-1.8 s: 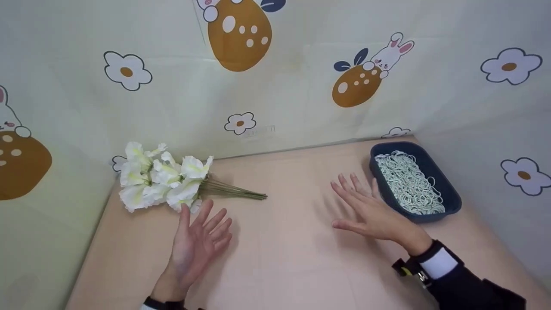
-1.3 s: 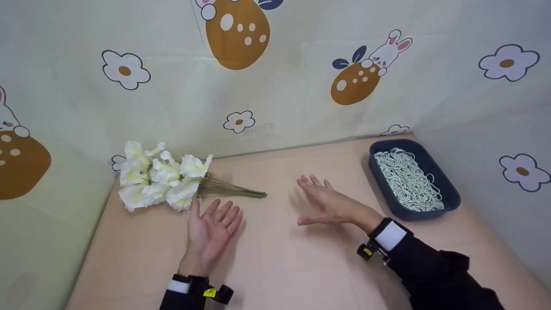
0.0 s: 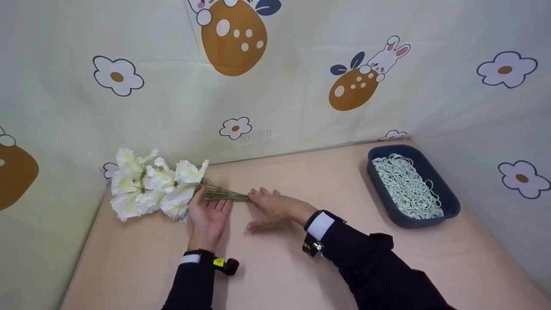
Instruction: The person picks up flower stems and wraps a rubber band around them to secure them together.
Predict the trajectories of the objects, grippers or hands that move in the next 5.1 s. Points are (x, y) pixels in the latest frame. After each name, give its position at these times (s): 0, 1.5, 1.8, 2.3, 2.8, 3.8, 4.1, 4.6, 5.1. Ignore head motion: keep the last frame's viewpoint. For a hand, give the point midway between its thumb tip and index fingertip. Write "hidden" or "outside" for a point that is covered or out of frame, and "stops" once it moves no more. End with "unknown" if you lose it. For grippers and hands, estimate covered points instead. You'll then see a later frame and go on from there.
bunch of white flowers with green stems: (179, 189) (182, 191) (184, 194) (187, 195) (186, 194) (193, 179) (206, 170) (221, 167) (228, 170)
left hand: (205, 188) (222, 200) (219, 203) (221, 206) (220, 206) (227, 195) (240, 186) (245, 183) (245, 186)
right hand: (244, 211) (269, 236) (272, 242) (273, 244) (272, 245) (267, 238) (269, 237) (273, 235) (276, 240)

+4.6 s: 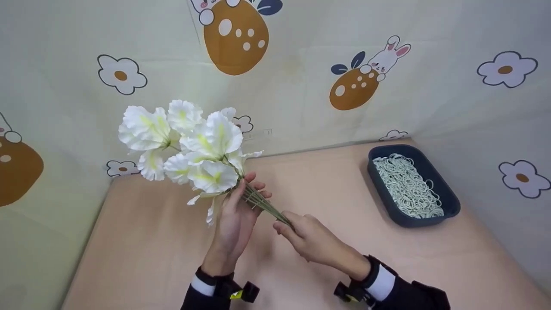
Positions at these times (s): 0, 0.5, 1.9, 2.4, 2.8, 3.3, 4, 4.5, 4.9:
bunch of white flowers with green stems: (222, 164) (229, 167) (234, 175) (257, 172) (263, 176) (250, 175) (238, 175) stops
left hand: (246, 181) (246, 183) (253, 196) (270, 197) (276, 199) (263, 194) (257, 192) stops
right hand: (274, 232) (276, 237) (380, 170) (388, 186) (387, 191) (392, 185) (393, 184) (394, 191) (386, 190)

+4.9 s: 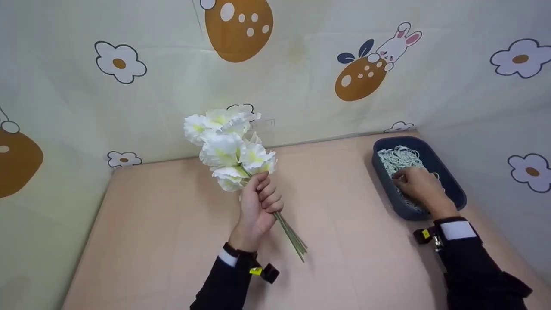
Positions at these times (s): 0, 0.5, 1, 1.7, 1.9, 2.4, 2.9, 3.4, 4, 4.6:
bunch of white flowers with green stems: (241, 167) (239, 167) (220, 171) (203, 175) (203, 175) (206, 174) (203, 174) (210, 173) (207, 173) (183, 182)
pale green rubber band: hidden hidden (374, 171) (308, 220) (309, 219) (302, 218) (305, 221) (294, 218) (288, 217) (267, 227)
left hand: (260, 184) (258, 183) (245, 183) (230, 181) (230, 181) (234, 182) (231, 182) (238, 183) (235, 186) (217, 188)
right hand: (391, 183) (398, 175) (372, 174) (309, 221) (308, 221) (301, 217) (305, 220) (293, 219) (284, 215) (262, 250)

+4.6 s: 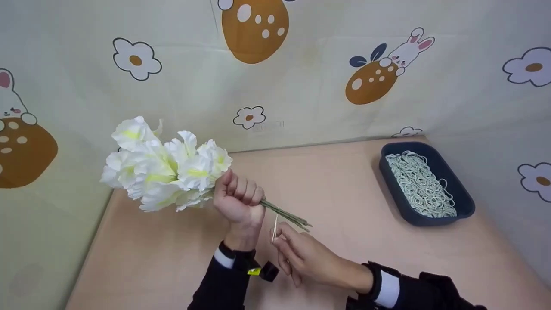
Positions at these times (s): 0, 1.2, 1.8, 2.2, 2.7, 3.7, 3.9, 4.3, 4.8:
bunch of white flowers with green stems: (195, 178) (197, 177) (208, 166) (217, 166) (201, 175) (168, 186) (167, 186) (164, 185) (163, 183)
pale green rubber band: (275, 226) (284, 225) (289, 218) (294, 214) (283, 216) (265, 206) (267, 206) (271, 207) (280, 206)
left hand: (228, 185) (234, 186) (243, 184) (250, 186) (231, 184) (200, 185) (204, 185) stops
right hand: (270, 248) (291, 248) (299, 216) (295, 196) (268, 227) (271, 224) (274, 220) (277, 225) (298, 222)

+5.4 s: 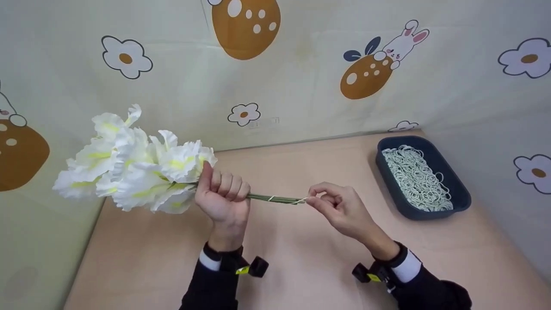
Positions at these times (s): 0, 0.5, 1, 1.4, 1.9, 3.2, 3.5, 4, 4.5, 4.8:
bunch of white flowers with green stems: (170, 179) (181, 174) (200, 170) (215, 171) (205, 173) (209, 172) (218, 157) (249, 126) (274, 132) (285, 138)
pale green rubber band: (287, 201) (289, 206) (294, 217) (300, 222) (294, 220) (293, 221) (298, 213) (305, 203) (293, 222) (291, 230)
left hand: (207, 181) (215, 177) (237, 180) (252, 186) (240, 183) (243, 182) (253, 170) (271, 162) (278, 174) (283, 180)
right hand: (305, 204) (305, 208) (298, 217) (295, 216) (293, 203) (283, 229) (288, 222) (293, 212) (282, 232) (280, 245)

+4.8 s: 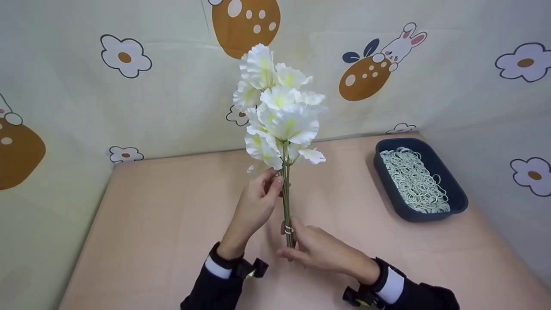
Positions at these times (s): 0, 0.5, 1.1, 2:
bunch of white flowers with green stems: (283, 139) (279, 179) (277, 189) (276, 191)
pale green rubber band: (288, 230) (286, 252) (287, 257) (284, 259)
left hand: (281, 180) (276, 201) (275, 212) (270, 211)
right hand: (278, 246) (282, 269) (288, 281) (289, 260)

